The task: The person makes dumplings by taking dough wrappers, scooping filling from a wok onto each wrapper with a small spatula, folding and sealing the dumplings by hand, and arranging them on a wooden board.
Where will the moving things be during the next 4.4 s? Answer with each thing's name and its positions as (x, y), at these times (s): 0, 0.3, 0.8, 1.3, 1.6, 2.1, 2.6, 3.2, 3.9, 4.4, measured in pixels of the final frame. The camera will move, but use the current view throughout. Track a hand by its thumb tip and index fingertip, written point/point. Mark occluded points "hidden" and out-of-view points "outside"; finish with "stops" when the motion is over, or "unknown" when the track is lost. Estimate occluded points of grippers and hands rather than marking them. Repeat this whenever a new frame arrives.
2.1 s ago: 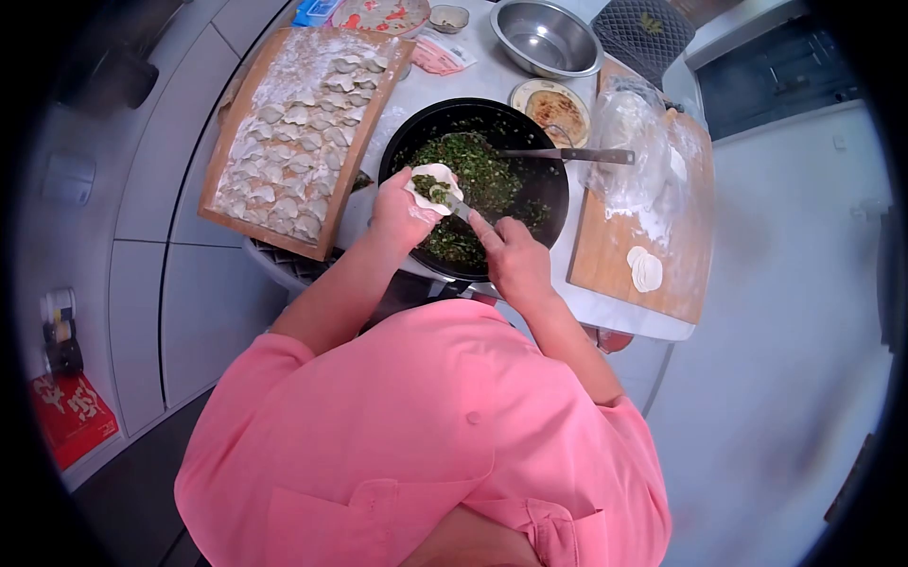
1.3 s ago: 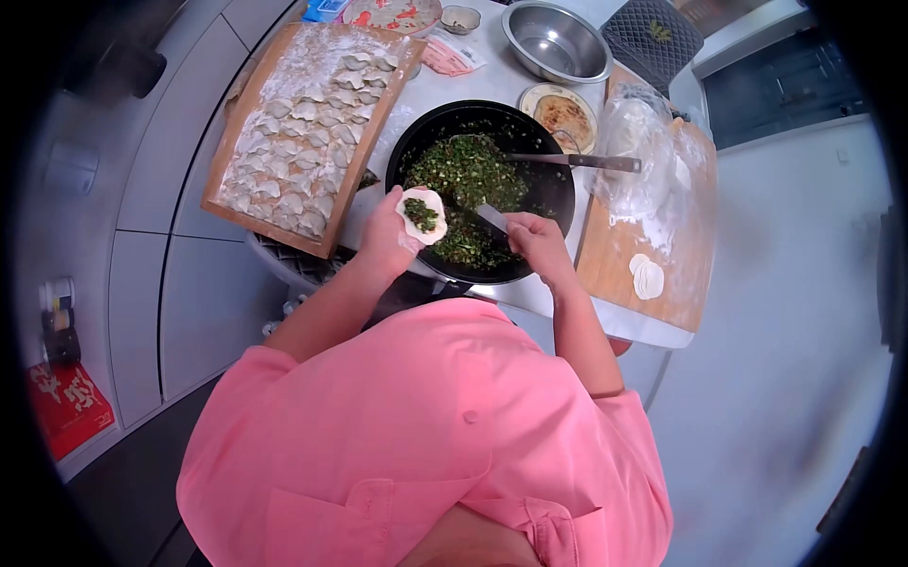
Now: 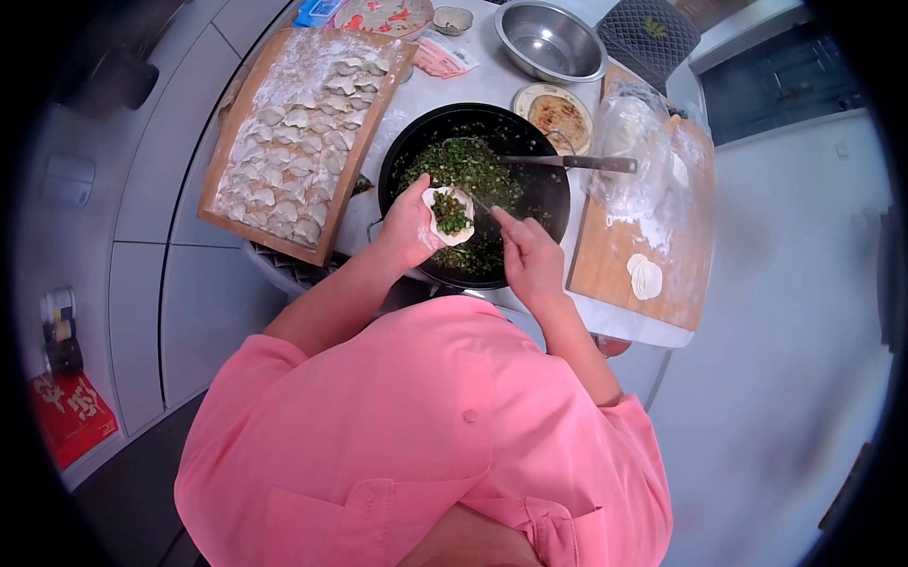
small metal spatula: (481, 206) (458, 219) (496, 212) hidden hidden hidden hidden hidden hidden (491, 254)
dumpling wrapper: (450, 214) (441, 198) (426, 197) (445, 218) (452, 217) (459, 226) (455, 234) (449, 266) (390, 192) (302, 83)
left hand: (428, 176)/(462, 181) (413, 168)/(449, 170) (399, 167)/(437, 167) (410, 169)/(459, 183) (467, 220)/(480, 212) (444, 207)/(471, 206) (450, 206)/(487, 209) (457, 236)/(483, 225) (378, 182)/(386, 176) (308, 77)/(309, 76)
right hand: (511, 240)/(500, 213) (483, 257)/(469, 227) (513, 239)/(508, 215) (467, 247)/(470, 232) (470, 234)/(470, 225) (468, 248)/(471, 232) (471, 212)/(446, 244) (457, 237)/(441, 274) (438, 220)/(431, 224) (545, 196)/(517, 209)

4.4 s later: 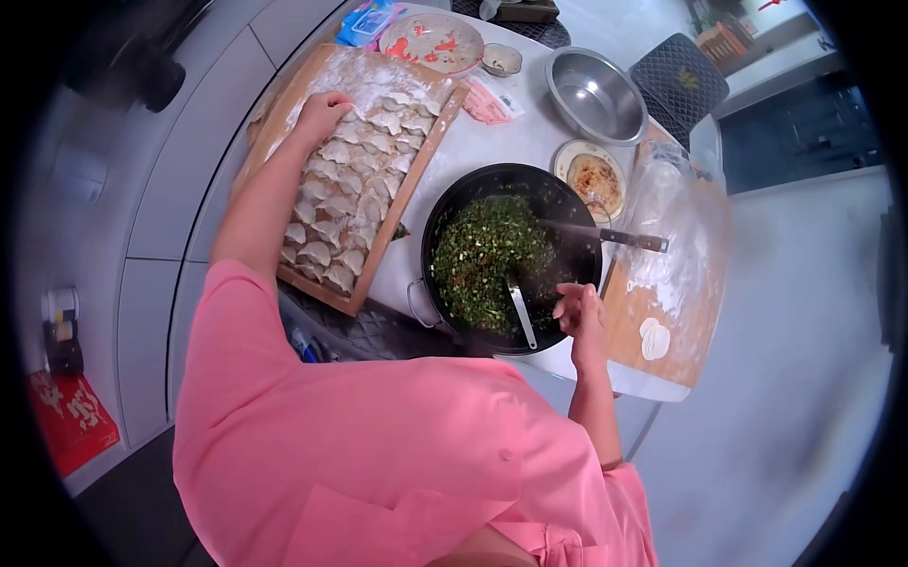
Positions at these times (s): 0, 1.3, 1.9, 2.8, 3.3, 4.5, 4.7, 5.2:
small metal spatula: (521, 312) (521, 312) (521, 312) (521, 312) (521, 312) (500, 282) (511, 286) (513, 289)
dumpling wrapper: hidden (632, 319) (632, 319) (634, 326) (615, 353) (449, 307) (469, 315) (500, 277)
left hand: (352, 108)/(352, 105) (412, 205)/(412, 182) (428, 245)/(429, 221) (497, 301)/(501, 283) (546, 304)/(562, 310) (440, 296)/(447, 282) (462, 302)/(473, 289) (487, 251)/(507, 248)
right hand: (590, 285)/(559, 290) (626, 336)/(635, 332) (627, 324)/(636, 314) (633, 341)/(637, 340) (622, 336)/(624, 331) (514, 292)/(505, 291) (528, 297)/(517, 295) (543, 333)/(532, 306)

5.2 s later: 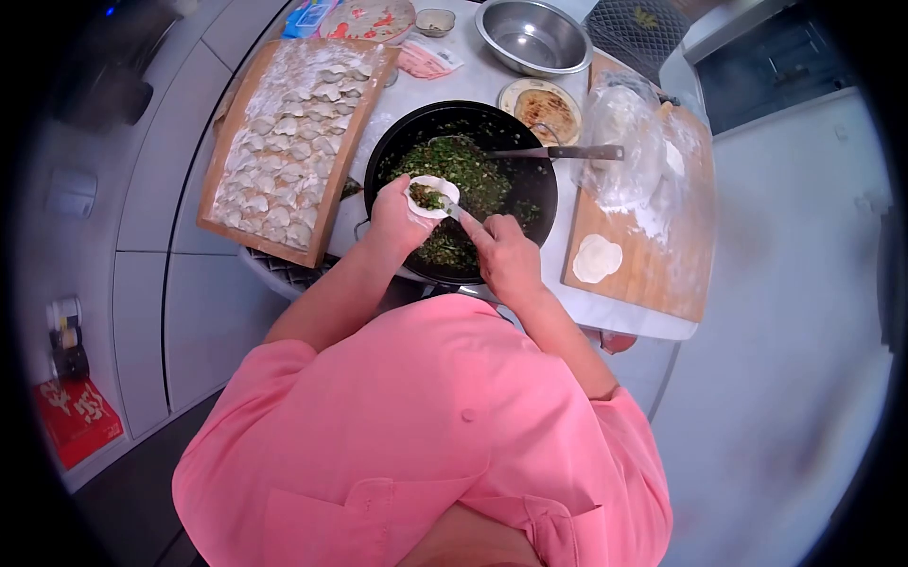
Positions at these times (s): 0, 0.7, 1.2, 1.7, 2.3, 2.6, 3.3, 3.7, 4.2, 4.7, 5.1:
small metal spatula: (453, 210) hidden hidden hidden (504, 238) stops
dumpling wrapper: (431, 196) (434, 220) (459, 233) (462, 244) (455, 234) (456, 252) (508, 238) (625, 181) (677, 156) stops
left hand: (413, 171)/(436, 168) (434, 207)/(451, 195) (464, 230)/(477, 230) (448, 234)/(472, 224) (446, 223)/(481, 218) (453, 214)/(481, 211) (489, 217)/(518, 211) (536, 226)/(528, 190) (490, 245)/(476, 218) (516, 243)/(497, 219) (516, 248)/(495, 222)
right hand: (489, 249)/(467, 218) (453, 250)/(450, 233) (461, 234)/(462, 226) (463, 254)/(450, 237) (469, 212)/(444, 252) (467, 219)/(444, 261) (501, 232)/(494, 232) (664, 202)/(658, 206) (686, 157)/(684, 160) (681, 162)/(682, 162) (679, 163)/(680, 166)

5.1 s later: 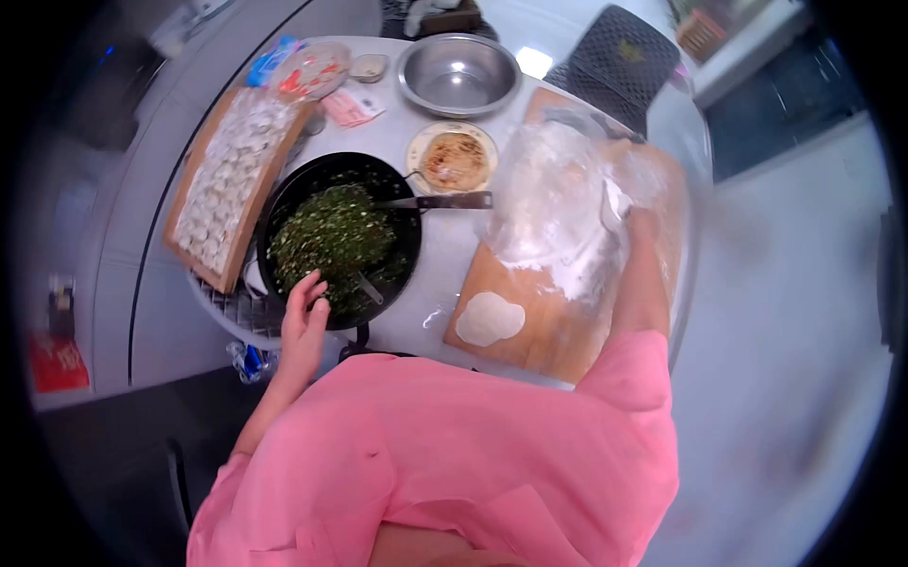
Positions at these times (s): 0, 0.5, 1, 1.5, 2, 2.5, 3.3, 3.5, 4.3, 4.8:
small metal spatula: (369, 288) (369, 288) (369, 288) (369, 288) (369, 288) (369, 288) (369, 288) (369, 288) (355, 288) (346, 288)
dumpling wrapper: (621, 207) (595, 172) (251, 184) (239, 124) (245, 128) hidden hidden hidden hidden hidden
dumpling wrapper: hidden hidden hidden hidden hidden (484, 320) (484, 320) (483, 320) (269, 285) (250, 279)
left hand: (324, 302)/(317, 274) (345, 270)/(340, 236) (259, 192)/(269, 174) (241, 129)/(246, 121) (244, 127)/(249, 124) (217, 141)/(221, 127) (215, 220)/(221, 203) (221, 229)/(227, 214) (261, 268)/(277, 259) (234, 267)/(254, 259)
right hand: (631, 211)/(634, 214) (599, 151)/(605, 151) (253, 180)/(260, 174) (331, 241)/(332, 237) (354, 250)/(357, 246) (511, 339)/(516, 336) (496, 325)/(502, 329) (492, 320)/(499, 323) (359, 287)/(361, 281) (355, 292)/(360, 290)

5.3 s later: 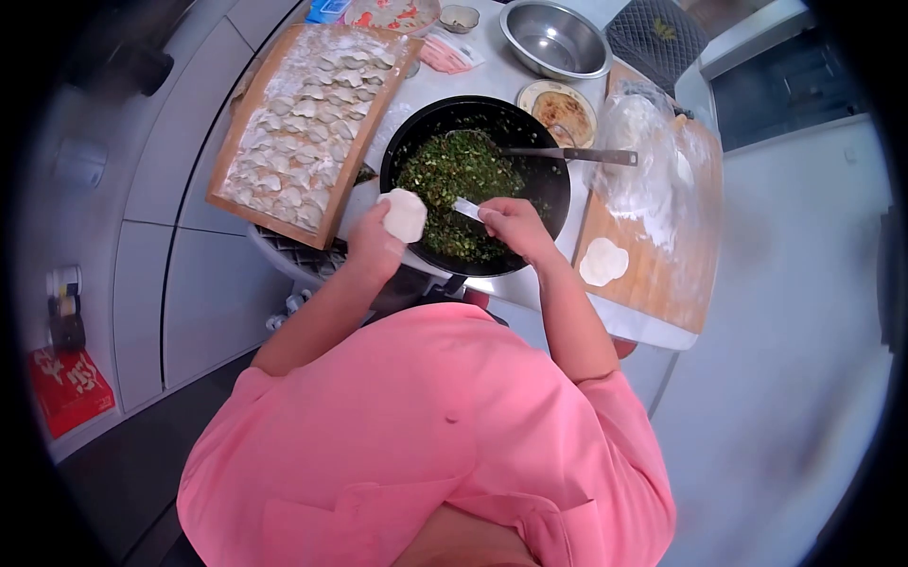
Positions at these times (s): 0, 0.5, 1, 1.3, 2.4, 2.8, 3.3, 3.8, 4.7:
small metal spatula: (468, 210) (458, 198) hidden hidden hidden hidden hidden hidden (495, 224)
dumpling wrapper: (403, 215) (432, 177) (430, 176) (446, 194) (473, 215) (457, 215) (447, 240) (435, 217) (294, 84)
left hand: (392, 202)/(406, 193) (421, 164)/(442, 161) (427, 182)/(438, 156) (448, 193)/(464, 176) (453, 201)/(475, 201) (453, 193)/(484, 181) (453, 214)/(481, 198) (414, 214)/(422, 207) (293, 81)/(296, 79)
right hand: (483, 216)/(478, 220) (494, 244)/(472, 206) (475, 226)/(476, 195) (458, 217)/(459, 208) (454, 208)/(443, 204) (471, 194)/(439, 227) (459, 217)/(450, 226) (410, 230)/(423, 224) (514, 209)/(502, 219)

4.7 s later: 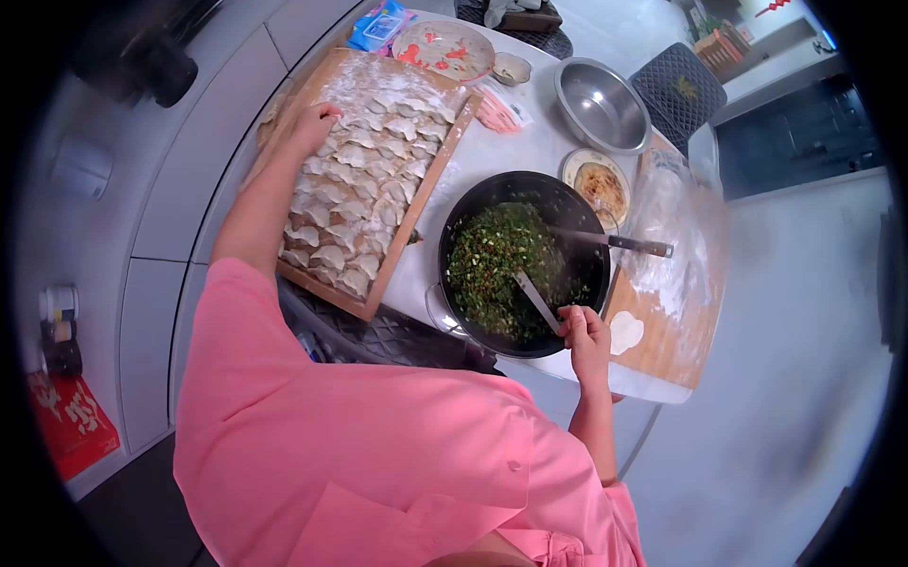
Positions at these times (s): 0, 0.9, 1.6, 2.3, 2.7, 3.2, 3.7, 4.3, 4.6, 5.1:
small metal spatula: (536, 301) (536, 301) (536, 301) (531, 293) (528, 289) (508, 296) (515, 289) (524, 290) (507, 292) (535, 286)
dumpling wrapper: (624, 333) (624, 333) (623, 337) (590, 345) (476, 290) (439, 287) (473, 305) (474, 248) (463, 259) (501, 288)
left hand: (337, 118)/(339, 116) (329, 113)/(337, 92) (405, 188)/(416, 164) (541, 281)/(565, 290) (480, 290)/(491, 267) (435, 282)/(442, 261) (469, 292)/(482, 282) (461, 236)/(482, 230) (444, 239)/(466, 237) (491, 258)/(513, 261)
right hand: (575, 309)/(560, 314) (632, 331)/(635, 330) (626, 335)/(629, 335) (615, 336)/(616, 330) (547, 313)/(548, 305) (526, 308)/(524, 306) (531, 305)/(526, 309) (556, 329)/(549, 305) (527, 307)/(516, 301) (558, 311)/(550, 298)

